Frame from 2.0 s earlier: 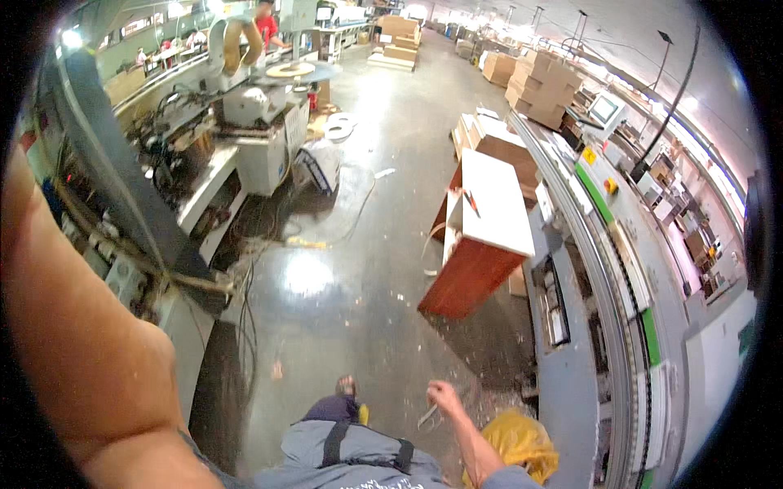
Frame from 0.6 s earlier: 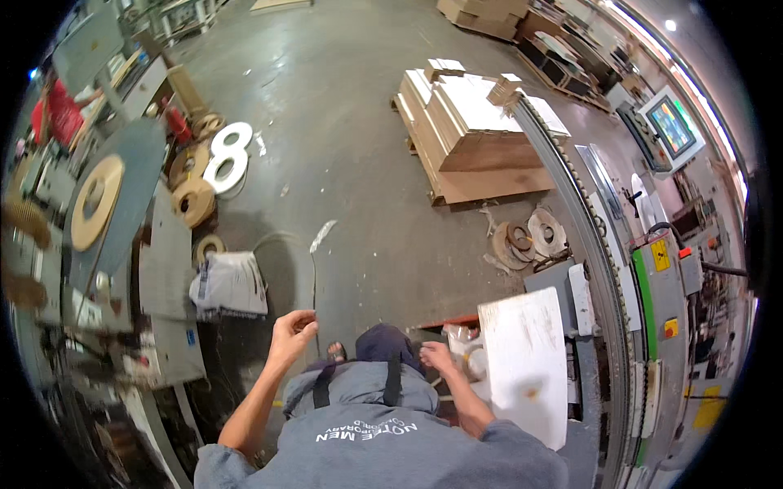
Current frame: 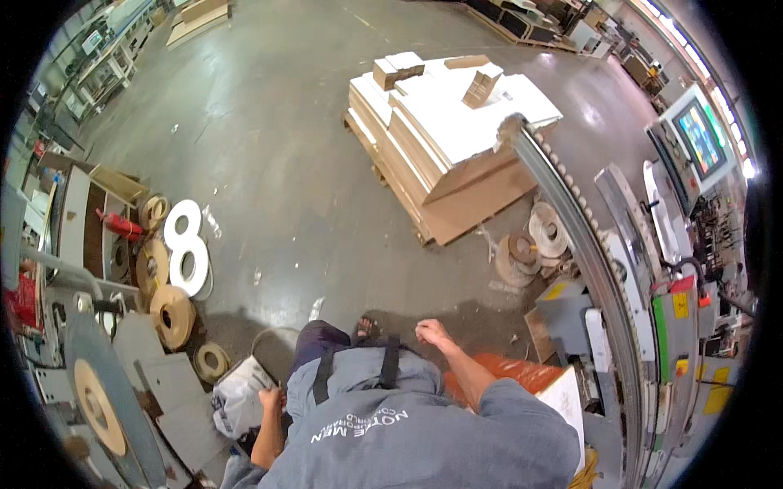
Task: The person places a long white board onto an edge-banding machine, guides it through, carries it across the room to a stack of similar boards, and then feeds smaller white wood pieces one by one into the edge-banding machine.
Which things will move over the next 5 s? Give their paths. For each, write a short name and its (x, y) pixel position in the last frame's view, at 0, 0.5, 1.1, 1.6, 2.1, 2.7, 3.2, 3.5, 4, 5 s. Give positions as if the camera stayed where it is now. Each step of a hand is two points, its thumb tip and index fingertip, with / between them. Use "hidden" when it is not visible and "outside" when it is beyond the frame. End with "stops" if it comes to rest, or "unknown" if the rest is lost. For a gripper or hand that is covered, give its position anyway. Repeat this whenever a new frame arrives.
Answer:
stack of long white boards, two columns wide: (482, 86) (482, 86) (482, 86) (482, 86) (482, 86) (487, 95) (489, 103) (486, 104) (485, 108) (472, 87)
left hand: (282, 386)/(282, 388) (267, 244)/(268, 245) (297, 159)/(298, 162) (323, 121)/(322, 126) (442, 65)/(439, 73) (465, 82)/(464, 88) (472, 91)/(474, 95) (471, 93)/(473, 97) (470, 90)/(472, 95) (465, 68)/(468, 76)
right hand: (417, 330)/(416, 334) (398, 257)/(397, 260) (386, 235)/(385, 236) (434, 164)/(430, 169) (482, 116)/(474, 126) (500, 105)/(493, 107) (487, 111)/(482, 109) (484, 111)/(481, 109) (478, 111)/(476, 109) (478, 90)/(481, 92)

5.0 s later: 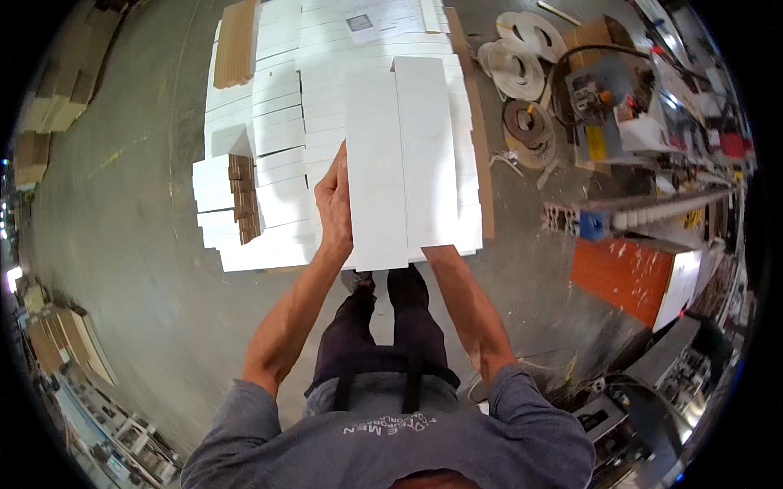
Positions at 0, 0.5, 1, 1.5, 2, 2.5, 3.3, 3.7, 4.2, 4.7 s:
stack of long white boards, two columns wide: (401, 164) (448, 271) (541, 372) (608, 385) (637, 384) (668, 342) (688, 299) (694, 288) (696, 287) (703, 305)
left hand: (346, 157)/(351, 140) (370, 251)/(384, 225) (505, 353)/(513, 319) (593, 363)/(595, 350) (629, 359)/(627, 349) (669, 324)/(664, 317) (683, 291)/(678, 282) (688, 284)/(684, 274) (689, 283)/(684, 273) (673, 320)/(672, 311)
right hand: (418, 159)/(408, 136) (475, 285)/(461, 237) (549, 374)/(540, 336) (600, 386)/(599, 362) (623, 381)/(623, 370) (652, 336)/(650, 326) (679, 297)/(677, 289) (687, 287)/(684, 280) (691, 286)/(687, 278) (703, 322)/(701, 318)

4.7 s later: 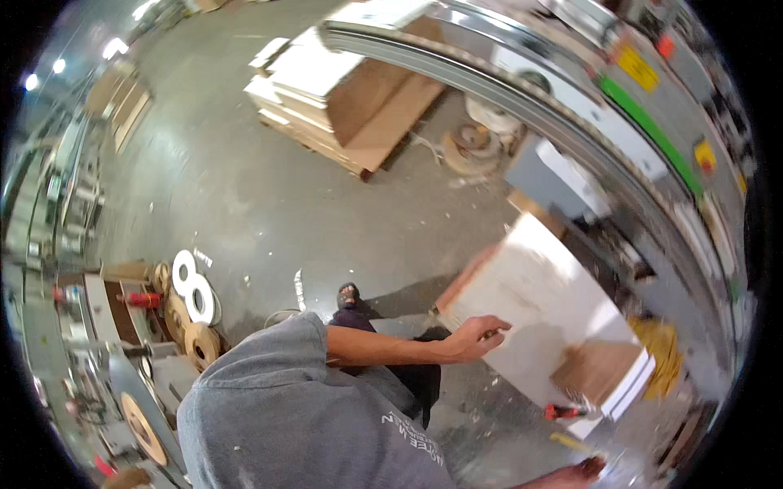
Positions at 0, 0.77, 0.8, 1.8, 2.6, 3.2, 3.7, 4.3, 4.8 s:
left hand: (504, 341)/(511, 327) (229, 232)/(235, 231) (230, 237)/(235, 237) (188, 192)/(189, 194) (206, 94)/(207, 97) (245, 59)/(248, 61) (267, 67)/(273, 69) (276, 67)/(281, 73) (274, 67)/(279, 71)
right hand: (600, 474)/(599, 465) (272, 193)/(274, 203) (269, 189)/(271, 198) (228, 106)/(229, 115) (255, 76)/(253, 82) (248, 92)/(250, 100) (274, 87)/(279, 93) (295, 86)/(298, 88) (293, 84)/(296, 88)

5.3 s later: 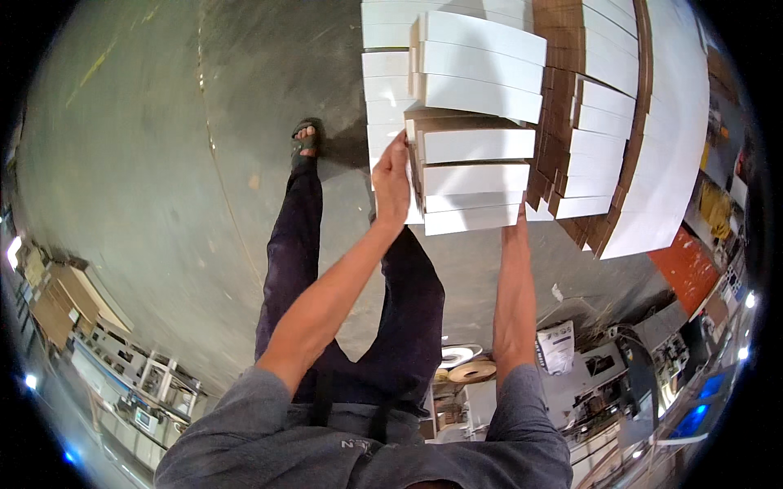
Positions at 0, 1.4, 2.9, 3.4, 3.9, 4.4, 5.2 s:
stack of short white boards, four columns wide: (473, 175) (424, 183) (393, 184) (391, 202) (387, 320) (463, 416) (590, 397)
left hand: (400, 142)/(403, 133) (364, 134)/(361, 143) (343, 127)/(360, 148) (331, 143)/(349, 165) (334, 221)/(346, 228) (459, 363)/(450, 344) (613, 353)/(596, 347)
right hand: (521, 162)/(504, 150) (477, 191)/(464, 170) (438, 197)/(424, 186) (430, 212)/(415, 201) (425, 310)/(408, 288) (493, 400)/(481, 378) (583, 403)/(585, 386)

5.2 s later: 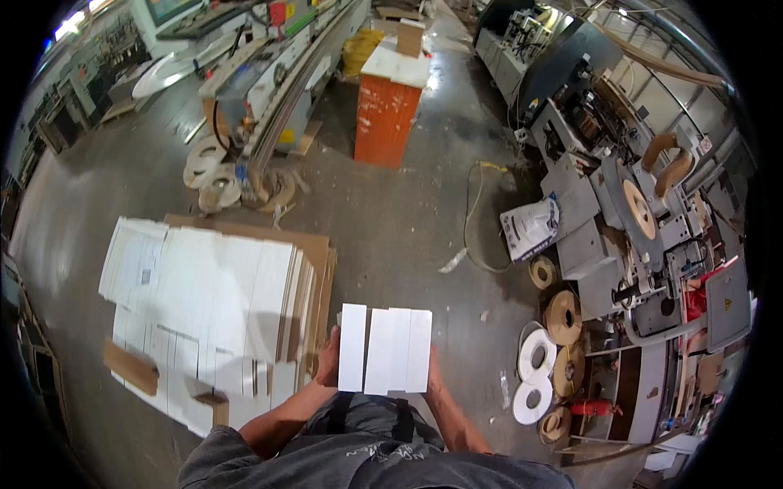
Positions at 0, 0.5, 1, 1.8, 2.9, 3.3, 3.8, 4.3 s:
stack of short white boards, four columns wide: (384, 350) (396, 226) (420, 135) (420, 80) (416, 59) stops
left hand: (337, 335)/(356, 337) (370, 248)/(364, 237) (395, 166)/(388, 164) (400, 109)/(391, 109) (389, 83)/(396, 88) (396, 83)/(394, 91) (394, 79)/(391, 82) (400, 72)/(406, 77)
right hand: (423, 334)/(402, 336) (427, 225)/(409, 234) (441, 140)/(428, 148) (435, 82)/(425, 93) (414, 59)/(409, 70) (411, 57)/(408, 68) (412, 58)/(410, 68) (427, 67)/(418, 74)

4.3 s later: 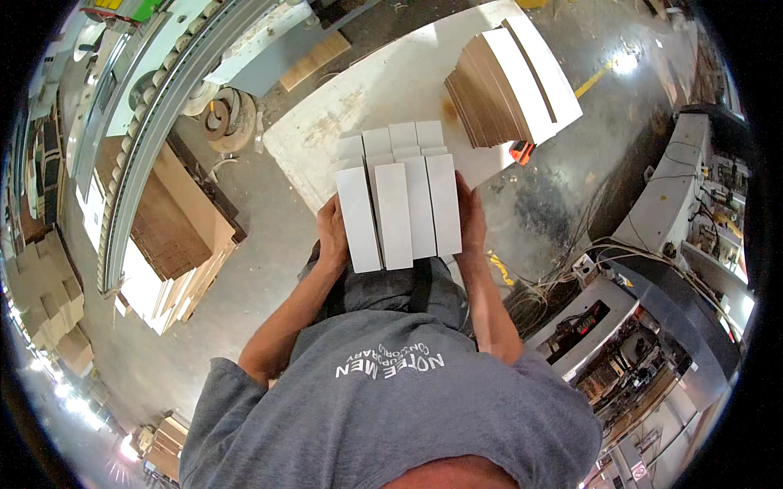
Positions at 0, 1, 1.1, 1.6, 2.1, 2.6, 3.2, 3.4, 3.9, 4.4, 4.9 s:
stack of short white boards, four columns wide: (396, 200) (440, 149) (444, 150) (428, 148) (428, 148) hidden hidden hidden hidden hidden hidden
left hand: (345, 194)/(360, 204) (374, 150)/(390, 159) (376, 150)/(390, 156) (310, 239)/(320, 230) (186, 397)/(180, 386) (151, 470)/(145, 475) (167, 487)/outside (152, 479)/(151, 484) (117, 438)/(112, 438) (105, 400)/(102, 394) (115, 353)/(117, 350)
right hand: (474, 188)/(452, 172) (488, 167)/(474, 154) (485, 177)/(473, 165) (377, 270)/(372, 264) (225, 330)/(228, 328) (185, 351)/(189, 349) (173, 375)/(176, 374) (172, 384)/(175, 382) (154, 379)/(158, 378) (138, 365)/(140, 363) (147, 357)/(150, 355)

